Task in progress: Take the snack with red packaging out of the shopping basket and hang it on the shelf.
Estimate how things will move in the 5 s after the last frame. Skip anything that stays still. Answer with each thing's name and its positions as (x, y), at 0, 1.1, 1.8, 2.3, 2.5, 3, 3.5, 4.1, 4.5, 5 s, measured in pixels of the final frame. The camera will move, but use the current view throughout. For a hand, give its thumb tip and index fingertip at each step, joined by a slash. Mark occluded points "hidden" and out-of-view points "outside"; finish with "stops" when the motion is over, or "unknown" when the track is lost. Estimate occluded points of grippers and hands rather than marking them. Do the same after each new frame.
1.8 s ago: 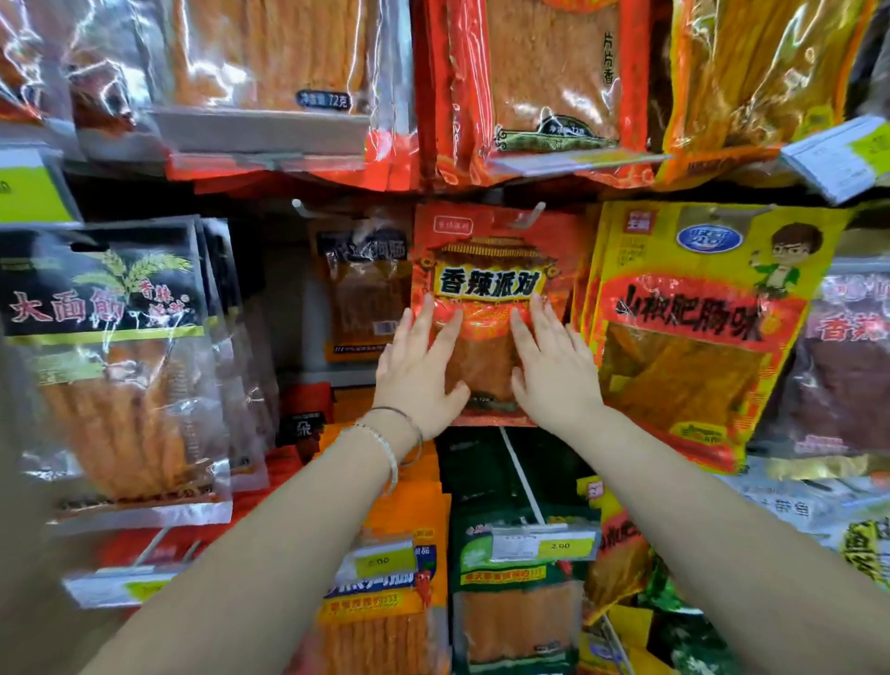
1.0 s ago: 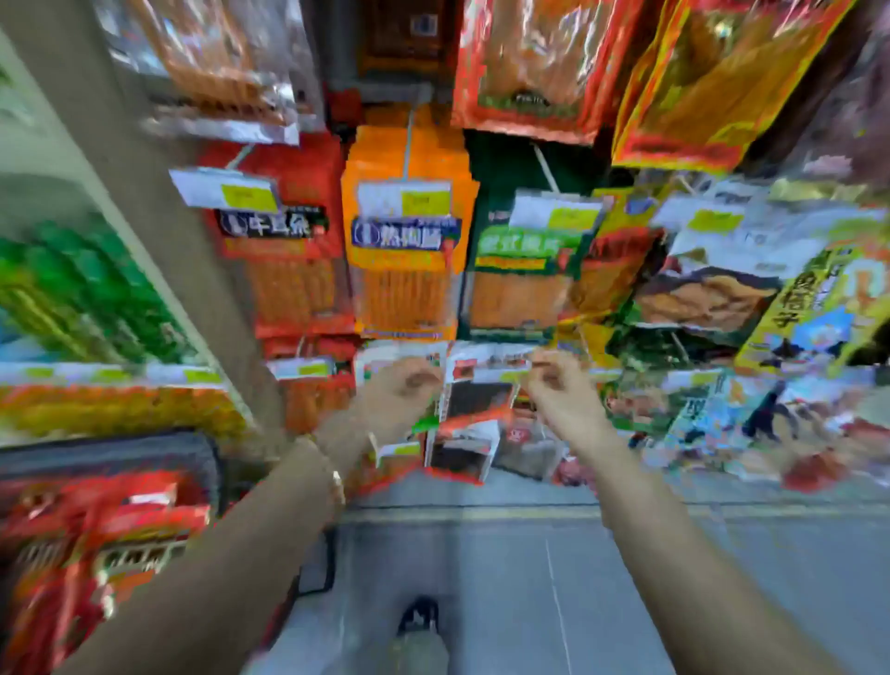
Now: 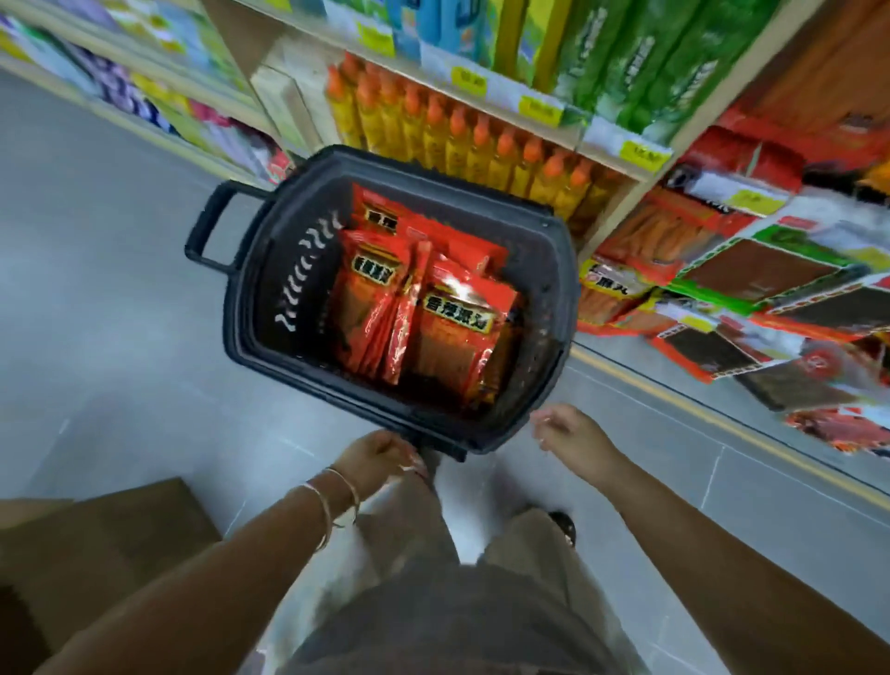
red snack packet: (456, 334) (476, 311) (370, 335) (375, 333) (354, 303) (576, 202) outside hidden hidden hidden
red snack packet: hidden hidden (458, 325) (463, 319) (463, 320) (739, 333) outside hidden hidden hidden
left hand: (399, 455)/(410, 461) (377, 311)/(372, 308) (345, 322)/(338, 329) (344, 302)/(350, 319) (351, 288)/(358, 308) (542, 205)/(537, 242) outside unknown
right hand: (537, 426)/(529, 426) (519, 286)/(520, 297) (476, 310)/(495, 318) (492, 321)/(501, 332) (494, 322)/(502, 327) (812, 344)/(794, 381) outside unknown

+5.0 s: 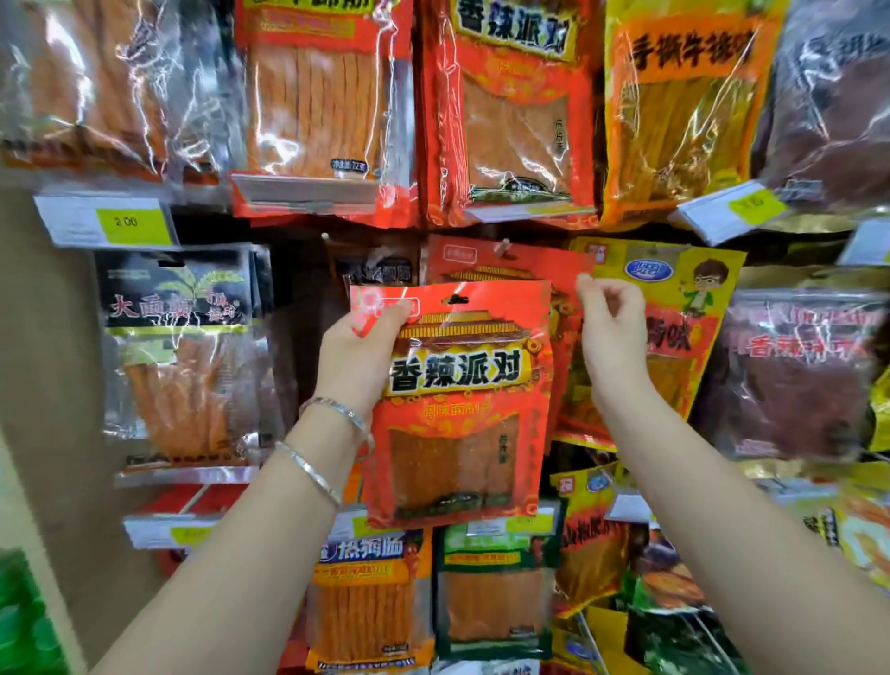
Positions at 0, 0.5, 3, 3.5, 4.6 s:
red snack packet: (452, 404) (507, 373) hidden hidden hidden
left hand: (418, 299)/(414, 323) (432, 270)/(407, 230) unknown
right hand: (579, 273)/(582, 287) (582, 246)/(588, 277) outside outside outside

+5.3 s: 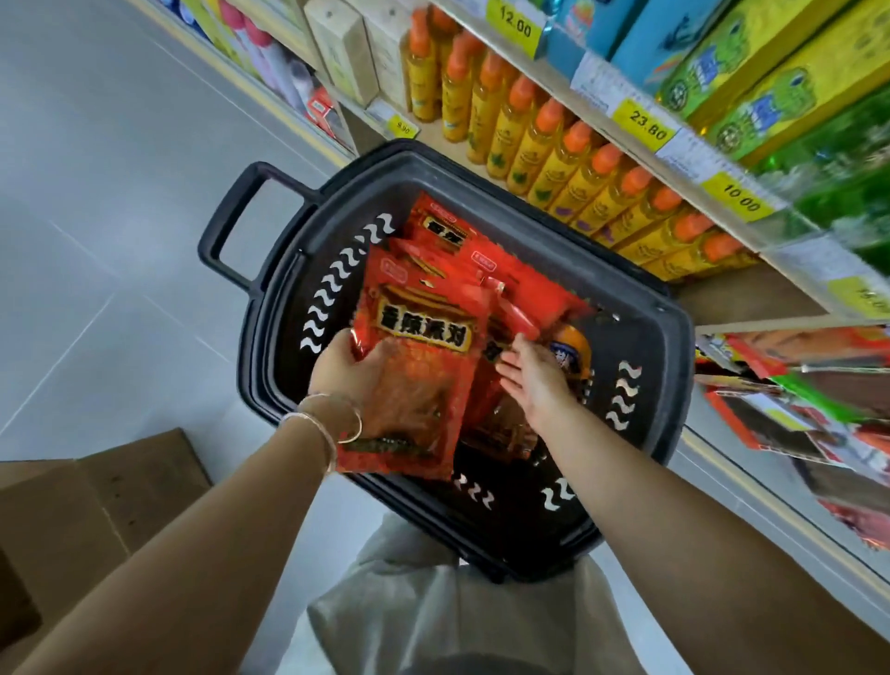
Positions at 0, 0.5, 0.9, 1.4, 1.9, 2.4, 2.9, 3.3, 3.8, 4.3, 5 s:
red snack packet: (413, 365) (380, 378) (380, 385) (698, 503) outside hidden hidden hidden hidden hidden hidden
red snack packet: (498, 369) (471, 350) (537, 390) (889, 603) outside hidden hidden hidden hidden hidden hidden
left hand: (391, 336)/(378, 350) (347, 342)/(341, 348) (376, 385)/(375, 377) (709, 512)/(612, 443) outside unknown
right hand: (515, 336)/(508, 345) (476, 320)/(478, 322) (583, 408)/(581, 402) outside outside unknown

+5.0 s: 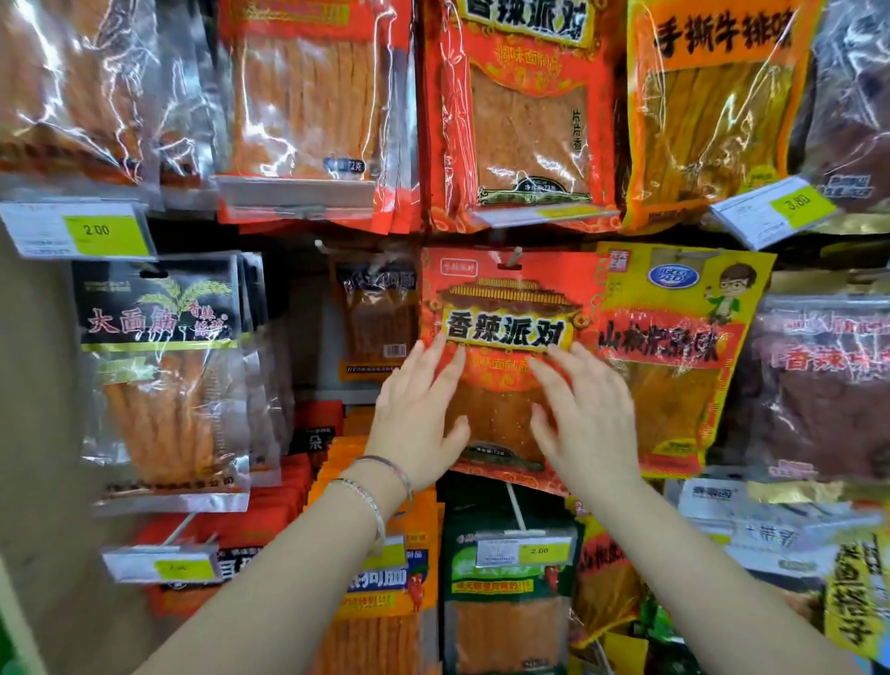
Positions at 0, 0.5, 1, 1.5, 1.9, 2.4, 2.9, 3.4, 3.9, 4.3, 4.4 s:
red snack packet: (508, 365) (491, 340) (490, 345) hidden hidden hidden hidden hidden hidden hidden hidden
left hand: (465, 413)/(460, 344) (451, 401)/(450, 336) (439, 468)/(447, 445) unknown
right hand: (541, 403)/(538, 354) (508, 388)/(507, 331) (485, 457)/(485, 432) outside unknown

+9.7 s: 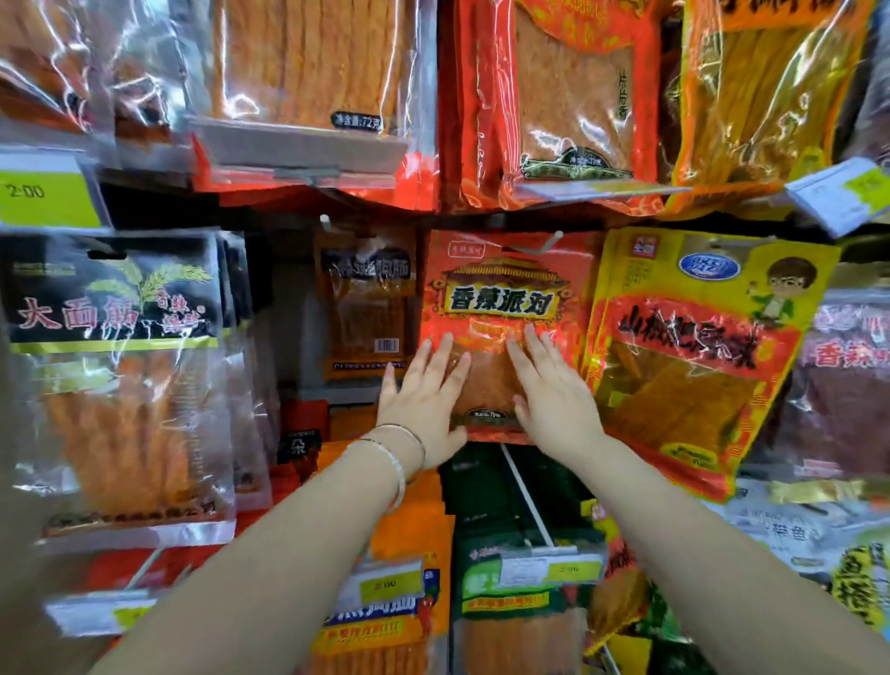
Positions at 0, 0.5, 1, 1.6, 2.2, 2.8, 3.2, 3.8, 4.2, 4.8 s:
red snack packet: (501, 334) (489, 330) (469, 419) stops
left hand: (463, 426)/(467, 351) (470, 419)/(467, 366) outside unknown
right hand: (520, 397)/(513, 338) (520, 378)/(514, 337) outside unknown

